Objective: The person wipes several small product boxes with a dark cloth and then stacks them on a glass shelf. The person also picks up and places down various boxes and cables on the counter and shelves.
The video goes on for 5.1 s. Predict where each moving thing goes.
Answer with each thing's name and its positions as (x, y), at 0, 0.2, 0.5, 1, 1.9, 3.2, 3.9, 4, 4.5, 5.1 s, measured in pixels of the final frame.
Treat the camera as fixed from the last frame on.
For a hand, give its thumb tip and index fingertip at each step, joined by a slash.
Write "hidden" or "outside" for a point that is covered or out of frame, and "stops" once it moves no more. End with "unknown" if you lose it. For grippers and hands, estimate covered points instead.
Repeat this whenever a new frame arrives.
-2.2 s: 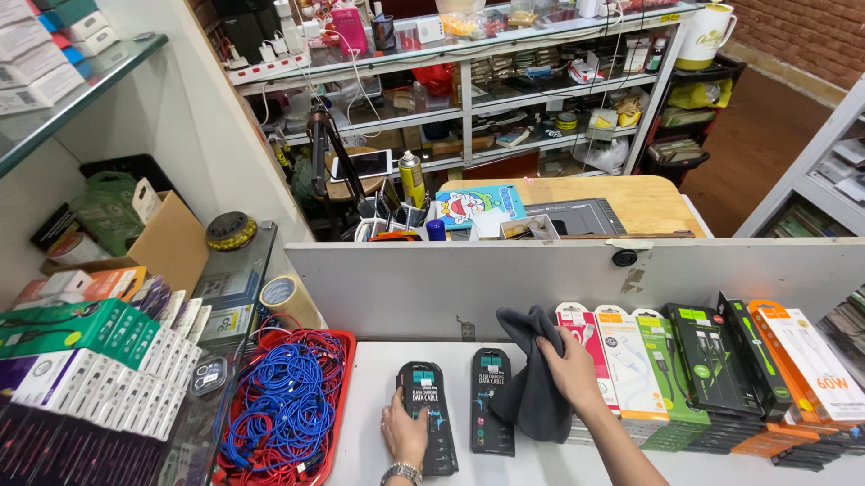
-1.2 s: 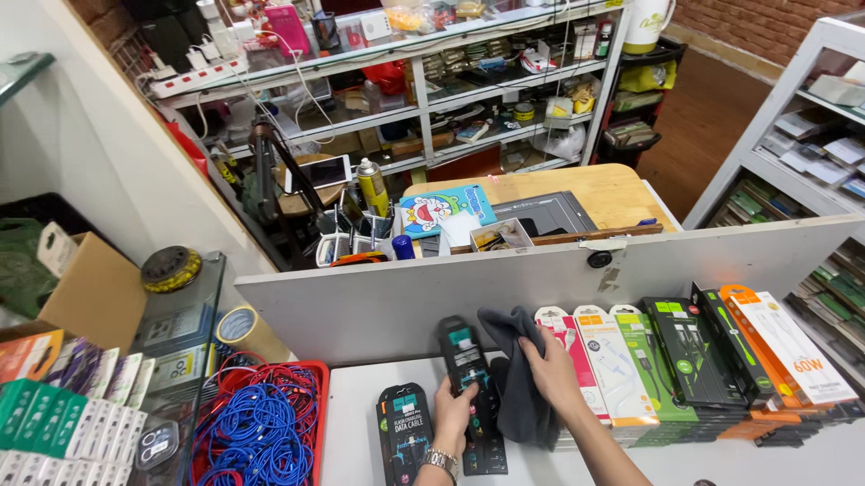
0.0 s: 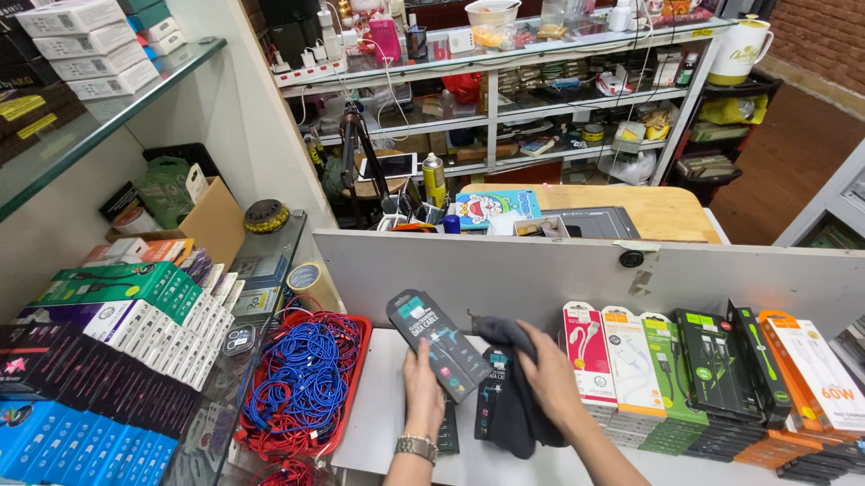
dark grey cloth: (514, 389) (540, 371) (539, 371) (538, 361) (544, 352) (532, 370) stops
black and teal data cable boxes: (438, 344) (433, 365) (444, 391) (467, 376) (512, 365) (478, 355) (473, 362) (461, 358) (411, 365) (399, 342)
left hand: (424, 341)/(433, 337) (424, 358)/(416, 354) (431, 384)/(402, 351) (520, 402)/(503, 361) (516, 380)/(515, 369) (448, 328)/(459, 327) (458, 387)/(442, 364) (442, 379)/(432, 352) (407, 400)/(387, 365) (392, 351)/(398, 349)
right hand: (517, 351)/(520, 320) (538, 330)/(543, 310) (538, 329)/(545, 310) (535, 325)/(546, 307) (544, 315)/(554, 298) (495, 360)/(495, 351) (493, 375)/(489, 369) (474, 370)/(471, 358) (425, 395)/(430, 346) (416, 342)/(424, 347)

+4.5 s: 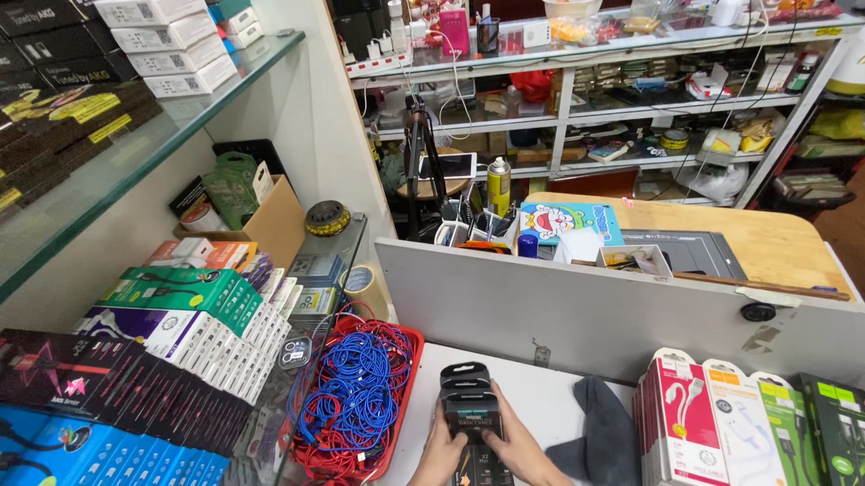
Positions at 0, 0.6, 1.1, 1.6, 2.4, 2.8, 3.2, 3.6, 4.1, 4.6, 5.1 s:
black and teal data cable boxes: (470, 402) (464, 381) (482, 425) outside outside hidden hidden hidden hidden hidden hidden
black and orange cable boxes: (481, 467) (481, 467) (481, 467) (481, 467) (481, 467) (481, 467) (481, 467) (481, 467) (481, 467) (481, 467) (493, 433)
left hand: (461, 437)/(441, 393) (455, 391)/(459, 385) (471, 437)/(469, 421) outside outside unknown
right hand: (485, 439)/(492, 384) (481, 383)/(486, 385) (499, 418)/(490, 407) outside outside outside outside outside outside outside (483, 438)/(479, 423)

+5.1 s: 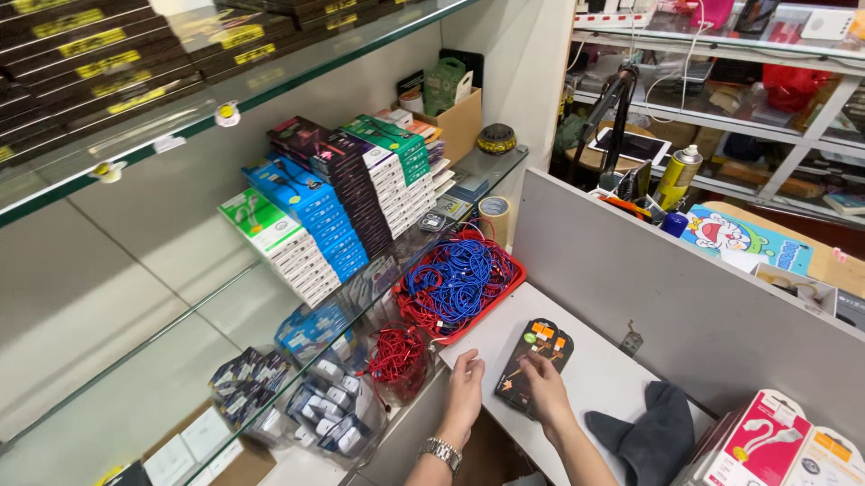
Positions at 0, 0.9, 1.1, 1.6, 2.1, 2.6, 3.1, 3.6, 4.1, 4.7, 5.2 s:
black and orange cable boxes: (534, 364) (534, 367) (535, 352) (545, 386) (544, 359) (486, 352) (336, 404) outside outside outside outside
left hand: (479, 362)/(476, 353) (524, 376)/(518, 369) (526, 367)/(507, 350) (528, 407)/(522, 361) (540, 370)/(529, 362) (472, 354)/(468, 347) (309, 418)/(322, 403) outside outside outside outside
right hand: (524, 361)/(526, 354) (540, 374)/(554, 370) (545, 365)/(554, 356) (546, 412)/(552, 374) (555, 367)/(555, 364) (505, 359)/(495, 354) (353, 422)/(345, 394) outside outside outside outside/(8, 467)

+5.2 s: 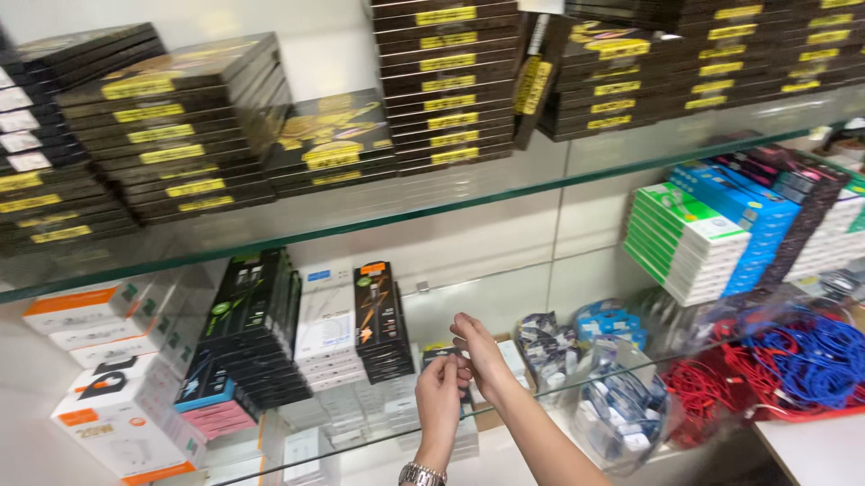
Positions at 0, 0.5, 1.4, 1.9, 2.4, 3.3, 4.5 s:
stack of green and white cable boxes: (685, 240) (685, 240) (685, 240) (657, 245) (678, 257) outside hidden
left hand: (452, 355)/(466, 367) (615, 353)/(628, 360) (642, 290)/(635, 287) (614, 258)/(603, 269) (649, 268)/(665, 269) outside unknown
right hand: (461, 317)/(460, 315) (652, 338)/(635, 337) (697, 313)/(689, 303) (691, 267)/(664, 273) (706, 279)/(670, 280) outside unknown

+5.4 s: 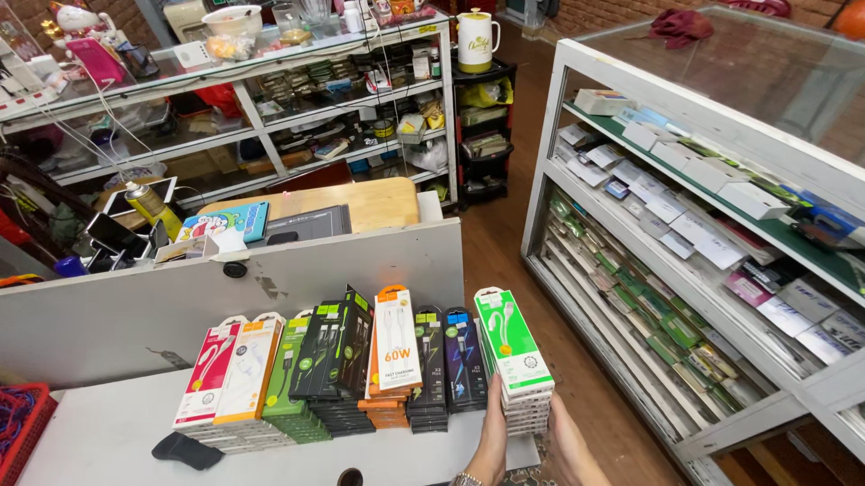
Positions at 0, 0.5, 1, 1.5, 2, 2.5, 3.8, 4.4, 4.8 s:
stack of green and white cable boxes: (514, 356) (505, 349) (497, 338) (490, 342) (489, 342) (487, 353) (461, 346) stops
left hand: (493, 380)/(512, 378) (485, 366)/(504, 357) (439, 420)/(442, 421) (402, 412)/(407, 403) (402, 416)/(408, 406) (395, 419)/(402, 407) (259, 437)/(266, 427) (108, 420)/(124, 411) (102, 400)/(112, 396)
right hand: (553, 396)/(532, 387) (537, 376)/(516, 370) (523, 337)/(506, 349) (514, 346)/(507, 351) (514, 349)/(505, 352) (511, 354)/(509, 358) (280, 420)/(281, 402) (166, 401)/(169, 395) (181, 384)/(182, 394)

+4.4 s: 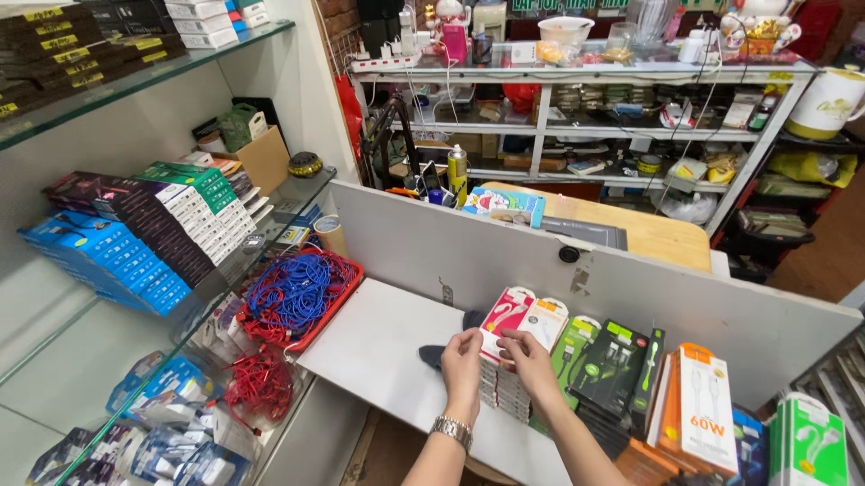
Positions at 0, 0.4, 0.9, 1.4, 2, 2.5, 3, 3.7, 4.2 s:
dark grey cloth: (435, 354) (435, 354) (463, 347) (432, 350) (370, 333) stops
stack of pink and white cable boxes: (503, 327) (503, 327) (503, 327) (503, 327) (498, 336) (463, 322) (419, 308) (409, 302) (409, 302)
left hand: (477, 334)/(480, 332) (462, 314)/(457, 312) (461, 324)/(470, 332) (441, 371)/(442, 366) (471, 333)/(487, 359) (440, 324)/(457, 343) (400, 313)/(423, 323) (446, 343)/(444, 310) (498, 363)/(509, 394)
right hand: (509, 342)/(503, 336) (512, 332)/(502, 339) (527, 378)/(511, 387) (505, 410)/(507, 411) (501, 409)/(501, 412) (477, 373)/(474, 375) (433, 348)/(425, 353) (519, 413)/(519, 418) (530, 437)/(538, 426)

